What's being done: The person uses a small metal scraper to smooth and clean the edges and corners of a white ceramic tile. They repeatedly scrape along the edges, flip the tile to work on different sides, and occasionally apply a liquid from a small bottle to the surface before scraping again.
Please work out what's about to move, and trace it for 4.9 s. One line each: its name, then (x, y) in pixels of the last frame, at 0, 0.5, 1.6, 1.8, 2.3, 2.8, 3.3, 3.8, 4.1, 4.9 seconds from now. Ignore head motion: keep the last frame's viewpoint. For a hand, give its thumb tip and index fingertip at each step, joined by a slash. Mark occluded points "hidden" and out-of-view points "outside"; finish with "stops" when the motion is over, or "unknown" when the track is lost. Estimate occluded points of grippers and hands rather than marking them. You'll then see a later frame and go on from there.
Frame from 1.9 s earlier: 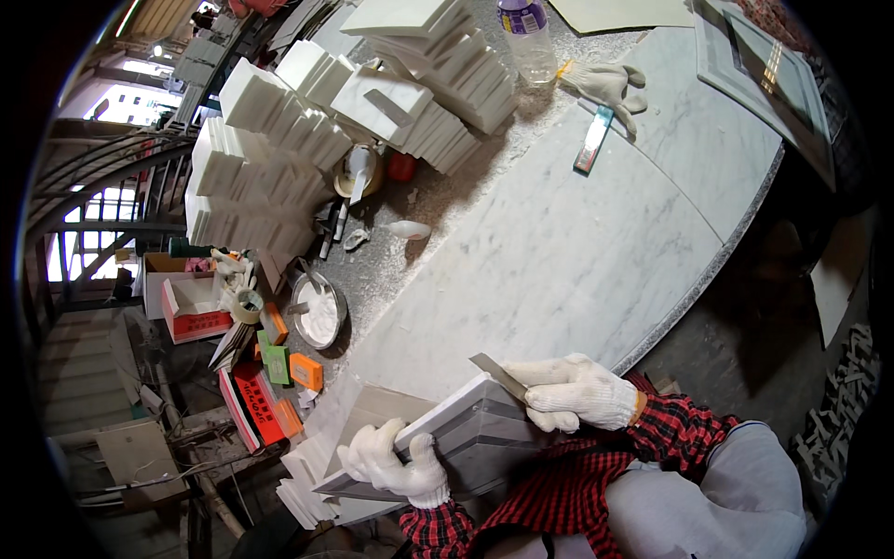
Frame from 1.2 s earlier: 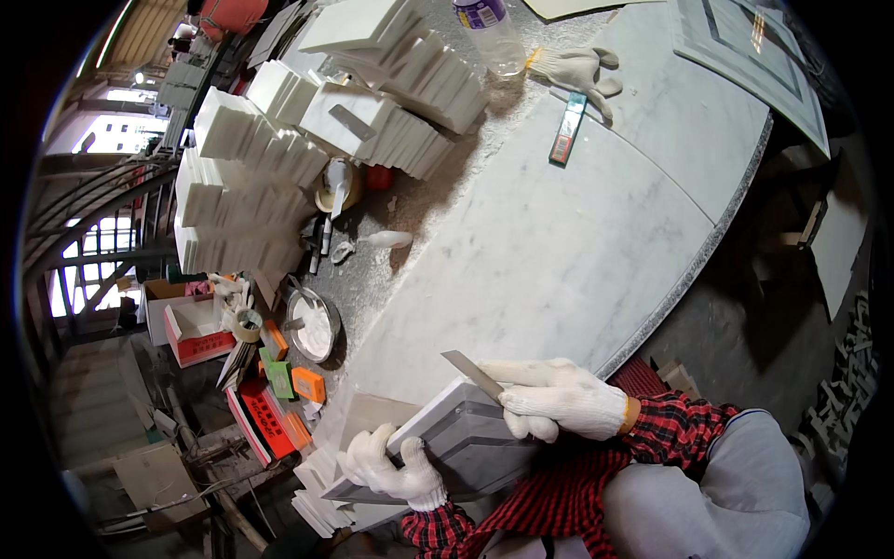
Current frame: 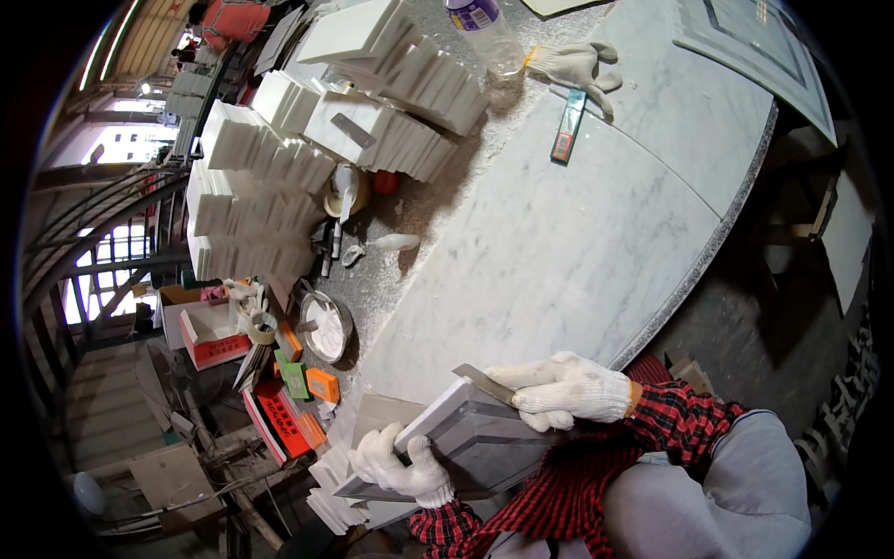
square white marble tile with grey inlaid borders: (464, 450) (465, 451) (464, 447) (466, 443) (456, 460) (449, 468) (456, 454) (453, 450) (450, 453) (445, 455)
small metal scraper blade: (486, 384) (493, 389) (511, 362) (510, 336) (500, 307) (502, 292) (449, 293) (455, 334) (481, 314) (491, 243)
left hand: (423, 435)/(393, 431) (423, 438)/(398, 433) (426, 430)/(398, 426) (436, 421)/(385, 414) (469, 357)/(443, 344) (420, 327)/(406, 308) (443, 371)/(387, 374) (449, 379)/(390, 378) (450, 379)/(396, 378) (487, 368)/(429, 356)
right hand: (521, 401)/(488, 379) (526, 401)/(496, 382) (540, 373)/(507, 360) (538, 357)/(509, 340) (529, 331)/(509, 311) (529, 313)/(510, 292) (461, 278)/(460, 283) (451, 318)/(452, 323) (470, 293)/(469, 300) (506, 233)/(498, 240)

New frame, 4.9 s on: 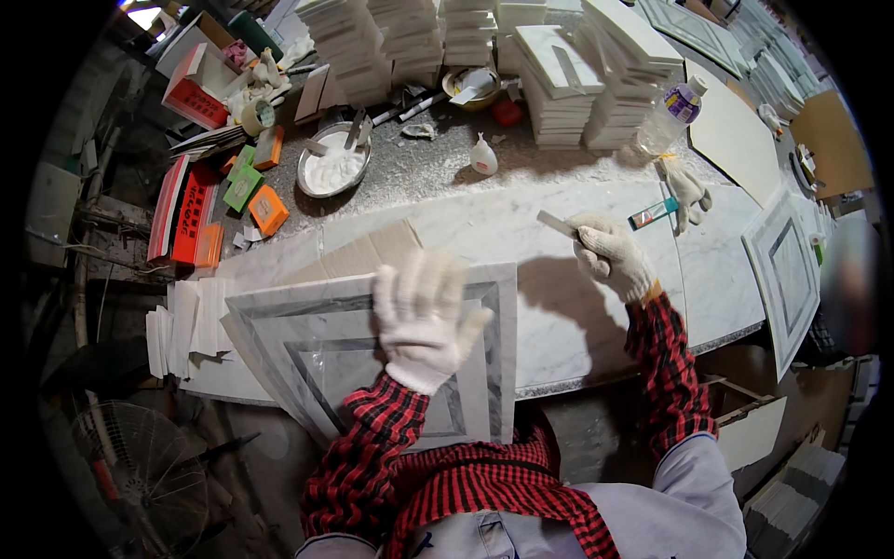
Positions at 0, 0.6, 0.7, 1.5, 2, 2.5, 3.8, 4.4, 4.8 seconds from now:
small metal scraper blade: (560, 226) (566, 276) (554, 300) (530, 248) (510, 233) (502, 230) (511, 235) (512, 241) (569, 241)
left hand: (482, 310)/(456, 260) (542, 381)/(546, 360) (529, 362)/(527, 345) (486, 359)/(476, 327) (483, 349)/(476, 313) (483, 344)/(474, 304) (483, 337)/(475, 296) (484, 340)/(476, 296) (535, 322)/(529, 266)
right hand: (581, 230)/(563, 229) (579, 308)/(566, 287) (567, 332)/(558, 310) (551, 279)/(545, 251) (536, 262)/(527, 230) (521, 255)/(515, 227) (528, 255)/(525, 239) (532, 266)/(529, 247) (575, 266)/(579, 249)

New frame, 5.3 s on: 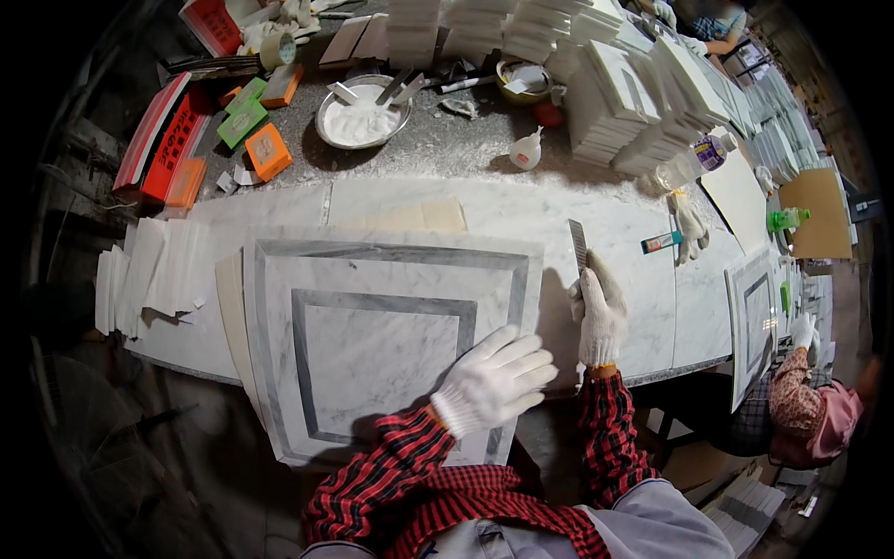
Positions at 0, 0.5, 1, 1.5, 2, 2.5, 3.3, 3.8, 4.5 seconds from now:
square white marble tile with grey inlaid borders: (386, 358) (381, 360) (383, 366) (385, 359) (387, 361) (389, 356) (387, 338) (382, 351) (384, 348)
small metal scraper blade: (578, 246) (576, 271) (548, 395) (551, 406) (562, 409) (584, 404) (552, 376) (506, 357) (504, 353)
left hand: (535, 395)/(549, 369) (412, 392)/(412, 363) (421, 394)/(422, 360) (416, 393)/(416, 360) (289, 399)/(274, 373) (274, 418)/(253, 397) (269, 410)/(258, 395) (281, 392)/(249, 365) (294, 388)/(255, 368)
right hand: (589, 271)/(589, 254) (584, 299)/(583, 281) (547, 416)/(549, 398) (547, 428)/(547, 409) (553, 435)/(551, 418) (574, 423)/(572, 411) (554, 403)/(552, 377) (507, 388)/(521, 365) (508, 386)/(516, 365)

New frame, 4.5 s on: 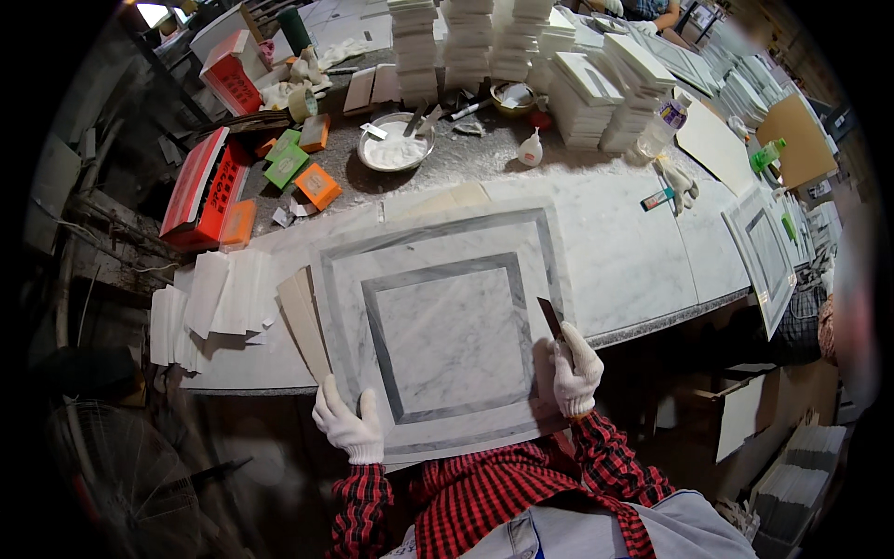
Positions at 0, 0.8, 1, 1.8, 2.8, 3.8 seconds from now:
small metal scraper blade: (550, 319) (552, 322) (547, 326) (531, 335) (541, 327) (567, 293)
left hand: (367, 393)/(327, 378) (402, 340)/(372, 305) (437, 293)/(423, 245) (532, 262)/(543, 220) (387, 398)/(376, 366) (524, 265)/(525, 241)
right hand: (561, 347)/(563, 326) (561, 352)/(563, 330) (558, 351)/(561, 331) (547, 359)/(547, 342) (550, 354)/(556, 332) (584, 314)/(575, 302)

